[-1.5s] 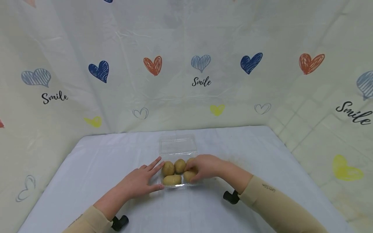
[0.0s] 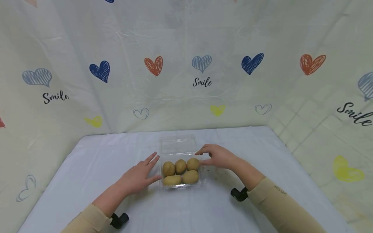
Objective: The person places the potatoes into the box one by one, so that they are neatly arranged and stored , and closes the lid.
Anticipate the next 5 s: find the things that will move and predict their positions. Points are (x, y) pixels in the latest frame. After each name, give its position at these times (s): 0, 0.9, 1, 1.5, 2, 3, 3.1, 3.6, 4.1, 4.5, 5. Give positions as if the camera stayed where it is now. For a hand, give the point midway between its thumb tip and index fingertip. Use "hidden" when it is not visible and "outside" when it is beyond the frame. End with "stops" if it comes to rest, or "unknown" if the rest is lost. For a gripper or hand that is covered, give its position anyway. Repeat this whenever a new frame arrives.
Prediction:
clear plastic box lid: (178, 144) (178, 144) (178, 143) (178, 139) (179, 138) (180, 160) (181, 162) (181, 167) stops
left hand: (165, 167) (166, 157) (166, 156) (166, 154) (165, 152) (162, 165) (161, 167) (166, 175) stops
right hand: (202, 161) (203, 153) (202, 153) (202, 151) (205, 149) (212, 162) (212, 163) (211, 170) (209, 172) (208, 171) (207, 169)

